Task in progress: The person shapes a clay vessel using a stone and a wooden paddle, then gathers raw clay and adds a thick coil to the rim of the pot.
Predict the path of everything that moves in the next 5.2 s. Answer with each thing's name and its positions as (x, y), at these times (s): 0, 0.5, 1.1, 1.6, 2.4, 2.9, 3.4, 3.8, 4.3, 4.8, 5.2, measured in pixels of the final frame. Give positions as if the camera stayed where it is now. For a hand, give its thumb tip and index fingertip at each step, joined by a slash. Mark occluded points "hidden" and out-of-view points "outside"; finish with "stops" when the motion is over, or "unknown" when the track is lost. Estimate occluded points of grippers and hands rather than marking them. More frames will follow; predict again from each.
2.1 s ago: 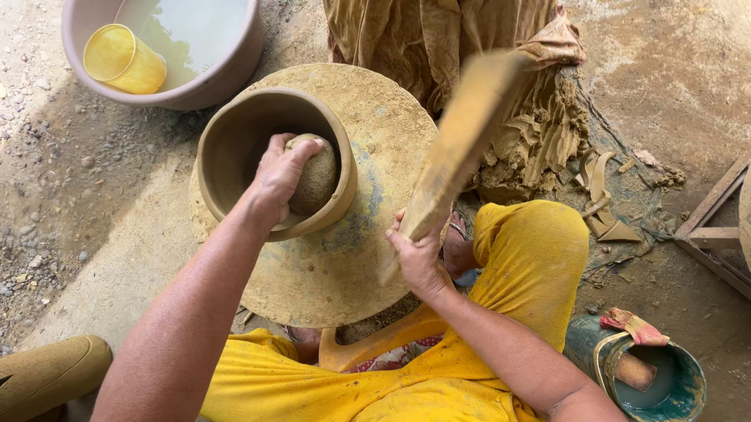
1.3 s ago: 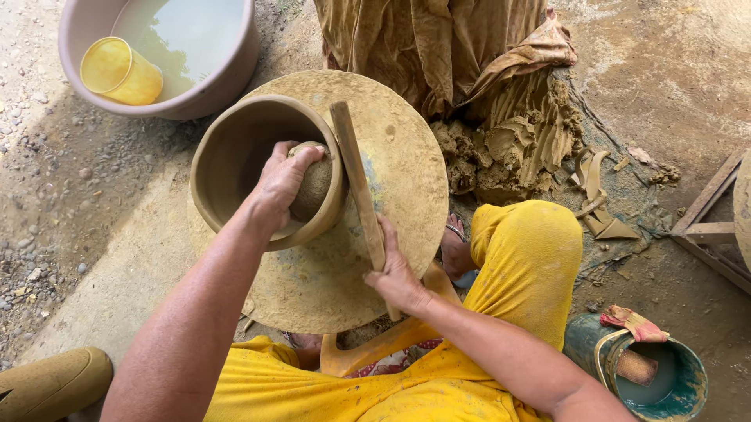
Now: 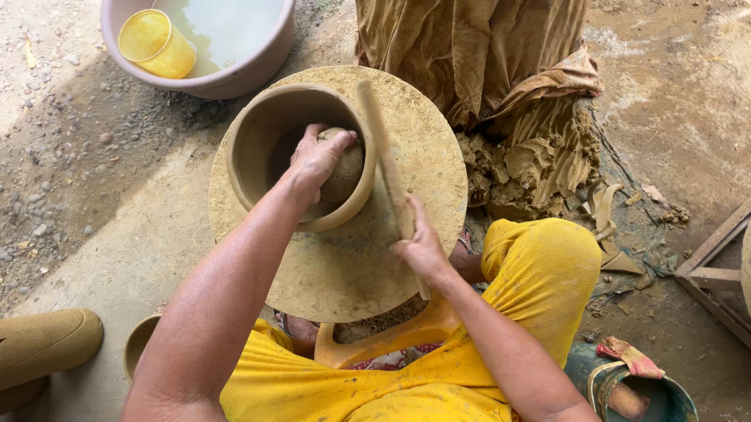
round stone: (340, 168) (331, 174) (343, 187) (335, 192) (336, 187) (335, 182) (341, 186) (335, 191) (327, 186) (339, 188) (335, 191)
wooden paddle: (390, 182) (457, 179) (385, 198) (394, 188) (380, 193) (422, 168) (403, 194) (385, 208) (458, 173) (386, 210) (390, 199)
left hand: (351, 137)/(328, 126) (345, 144)/(329, 135) (355, 146)/(339, 150) (352, 153)/(332, 149) (351, 151)/(336, 151) (351, 152)/(335, 153) (357, 150)/(342, 148) (357, 155)/(343, 153) (350, 158)/(337, 152) (358, 156)/(343, 155) (359, 159)/(346, 155)
right hand: (401, 253)/(413, 200) (403, 238)/(414, 210) (383, 262)/(400, 203) (394, 263)/(412, 218) (384, 262)/(395, 206) (396, 244)/(400, 218) (388, 261)/(402, 203) (388, 277)/(399, 225) (401, 241)/(410, 221) (384, 278)/(400, 222) (388, 272)/(400, 219)

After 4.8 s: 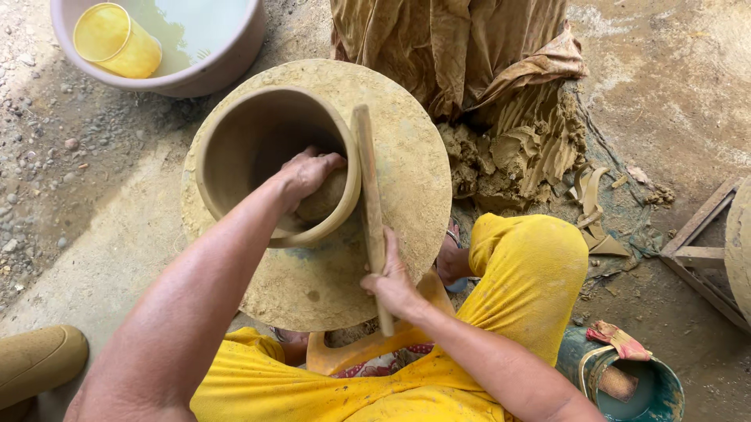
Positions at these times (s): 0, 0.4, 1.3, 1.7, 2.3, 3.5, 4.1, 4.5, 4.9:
wooden paddle: (373, 213) (377, 201) (371, 185) (394, 173) (369, 201) (364, 204) (435, 180) (371, 190) (377, 194)
left hand: (341, 160)/(326, 159) (342, 163)/(329, 159) (335, 141)/(324, 151) (328, 150)/(312, 154) (331, 140)/(322, 150) (319, 144)/(320, 153) (328, 156)/(319, 157) stops
right hand: (374, 283)/(388, 224) (377, 276)/(388, 221) (386, 258)/(396, 200) (389, 251)/(396, 212) (380, 268)/(392, 215) (369, 267)/(384, 212) (378, 244)/(392, 220) (387, 262)/(395, 208) (381, 269)/(395, 218)

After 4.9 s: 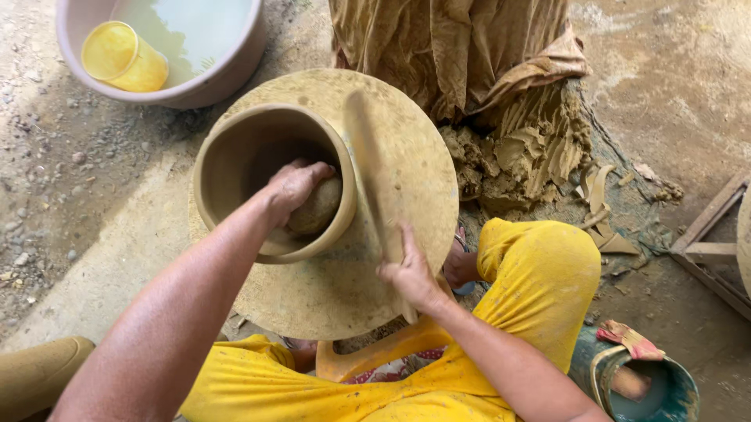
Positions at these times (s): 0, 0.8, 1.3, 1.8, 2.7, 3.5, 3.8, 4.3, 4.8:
round stone: (315, 204) (317, 197) (318, 202) (316, 204) (324, 202) (327, 198) (324, 199) (327, 193) (324, 199)
wooden paddle: (379, 202) (430, 191) (373, 214) (376, 214) (380, 208) (415, 192) (437, 189) (441, 163) (376, 213)
clay pot: (275, 183) (276, 180) (274, 184) (275, 183) (283, 179) (284, 176) (283, 173) (286, 171) (280, 171)
left hand: (329, 168)/(316, 169) (328, 160)/(322, 169) (331, 165)/(327, 181) (331, 166)/(328, 180) (342, 167)/(328, 173) (340, 161)/(330, 164) (344, 168)/(332, 168) (347, 160)/(328, 156) (343, 167)/(327, 161)
right hand: (383, 277)/(397, 225) (383, 264)/(393, 226) (384, 281)/(389, 220) (389, 276)/(395, 222) (386, 273)/(401, 218) (391, 260)/(394, 229) (390, 263)/(409, 222) (398, 246)/(410, 217) (382, 278)/(403, 223)

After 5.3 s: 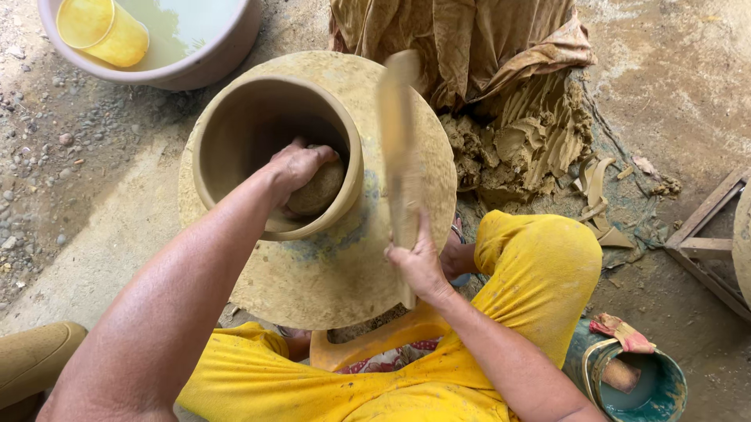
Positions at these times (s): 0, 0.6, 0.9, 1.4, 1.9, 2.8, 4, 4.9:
round stone: (316, 186) (309, 187) (306, 188) (316, 179) (309, 176) (282, 172) (310, 164) (311, 159)
wooden paddle: (402, 173) (373, 183) (369, 197) (367, 190) (382, 186) (579, 146) (409, 162) (400, 159)
left hand: (337, 153)/(316, 149) (331, 150)/(315, 151) (330, 149)/(313, 149) (332, 138)/(313, 141) (323, 147)/(310, 139) (261, 137)/(274, 122) (293, 129)/(295, 123) (295, 127)/(292, 121)
right hand: (387, 257)/(402, 206) (384, 260)/(396, 204) (383, 267)/(394, 211) (378, 261)/(388, 201) (378, 262)/(397, 205) (437, 225)/(461, 172) (381, 230)/(390, 175) (382, 229)/(404, 161)

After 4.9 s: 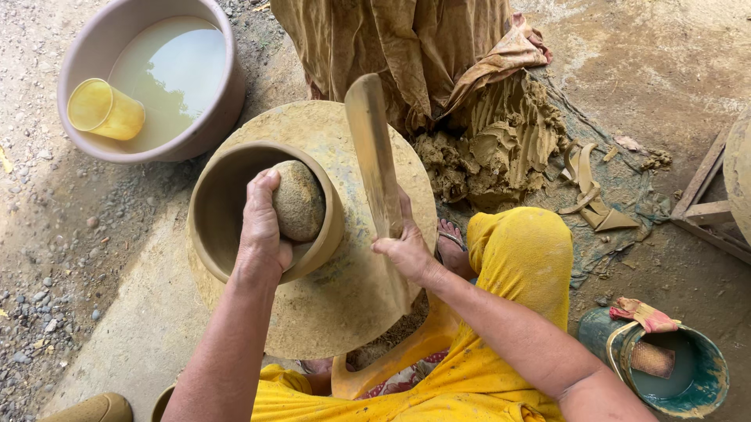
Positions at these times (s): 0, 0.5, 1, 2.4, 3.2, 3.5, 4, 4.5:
wooden paddle: (380, 184) (358, 205) (368, 196) (382, 187) (372, 188) (367, 194) (361, 204) (343, 203)
clay pot: (266, 211) (267, 211) (269, 202) (266, 199) (261, 200) stops
round pottery turntable: (313, 230) (312, 232) (312, 224) (312, 226) (312, 225) (314, 223) (314, 221) (315, 215)
left hand: (275, 176)/(274, 170) (272, 173)/(273, 164) (281, 173)/(279, 161) (278, 167)/(278, 155) (272, 162)/(274, 152) (269, 167)/(269, 157) (275, 170)/(276, 163) (270, 168)/(275, 159)
right hand: (376, 252)/(384, 185) (376, 262)/(379, 194) (380, 255)/(382, 190) (378, 256)/(387, 192) (370, 249)/(370, 215) (370, 255)/(374, 192) (373, 258)/(372, 194) (365, 259)/(364, 193)

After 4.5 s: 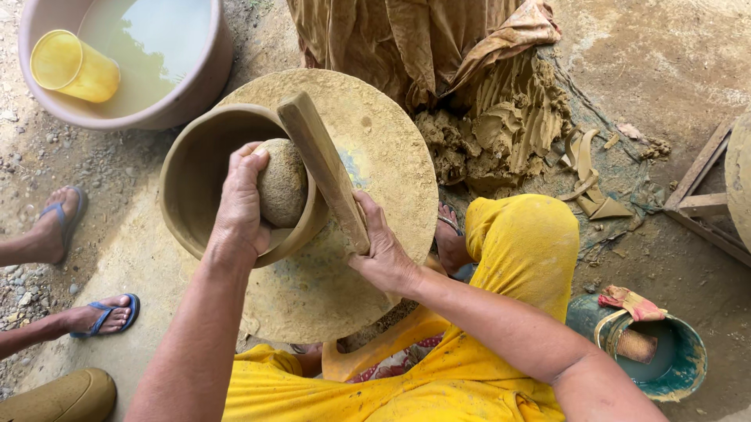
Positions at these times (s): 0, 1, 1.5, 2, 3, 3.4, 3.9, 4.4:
round stone: (280, 183) (274, 185) (284, 195) (278, 193) (287, 186) (288, 191) (292, 194) (286, 190)
wooden paddle: (336, 193) (361, 176) (351, 210) (367, 178) (342, 188) (360, 201) (340, 189) (364, 185)
clay pot: (243, 185) (247, 196) (246, 202) (248, 196) stops
left hand: (257, 156)/(262, 145) (253, 156)/(254, 146) (266, 164)/(264, 156) (260, 168)/(261, 155) (265, 155)/(263, 148) (273, 160)/(270, 152) stops
right hand: (358, 253)/(359, 184) (366, 240)/(365, 176) (366, 251)/(369, 189) (369, 247)/(371, 182) (367, 248)/(360, 183) (370, 256)/(372, 191) stops

